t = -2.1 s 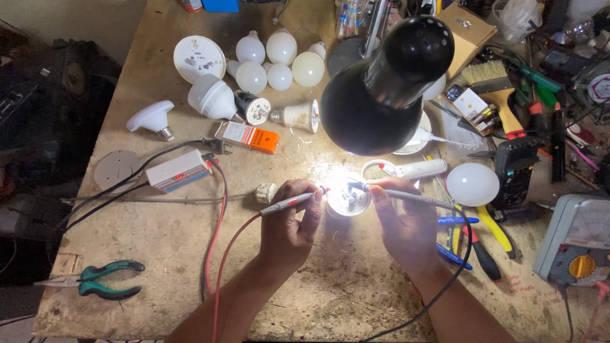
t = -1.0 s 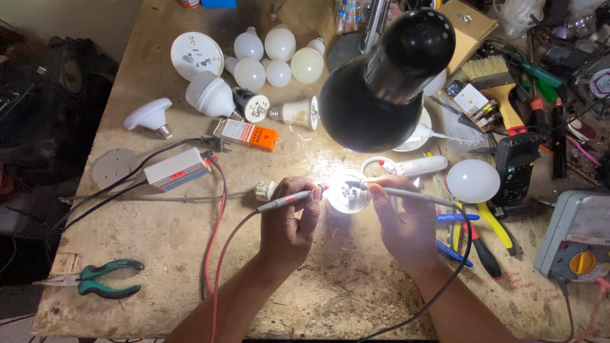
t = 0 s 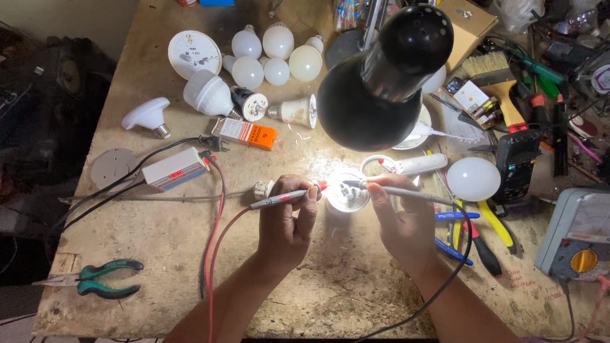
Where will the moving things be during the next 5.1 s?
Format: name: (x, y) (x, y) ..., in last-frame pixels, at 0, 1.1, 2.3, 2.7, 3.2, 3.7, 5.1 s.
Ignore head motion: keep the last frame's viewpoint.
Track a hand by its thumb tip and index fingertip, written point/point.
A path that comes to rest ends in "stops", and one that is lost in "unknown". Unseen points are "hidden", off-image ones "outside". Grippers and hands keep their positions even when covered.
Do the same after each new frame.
grey test probe with red lead: (285, 197) (286, 198) (278, 190) (277, 190) (282, 180) (278, 180) (291, 185)
grey test probe with black lead: (398, 191) (398, 191) (384, 185) (393, 193) (381, 191) (404, 195) (406, 187)
opened white LED bulb with exposed circuit board: (347, 192) (347, 192) (350, 175) (357, 186) (350, 182) stops
left hand: (314, 191)/(314, 193) (315, 193)/(315, 195) (300, 185)/(302, 176) (299, 181)/(301, 172) (304, 174)/(301, 165) (310, 173)/(310, 169) (318, 180)/(318, 178)
right hand: (376, 186)/(372, 182) (372, 187)/(371, 183) (358, 196)/(382, 184) (342, 195)/(381, 187) (339, 205)/(376, 179) (363, 197)/(394, 172) (388, 182)/(385, 180)

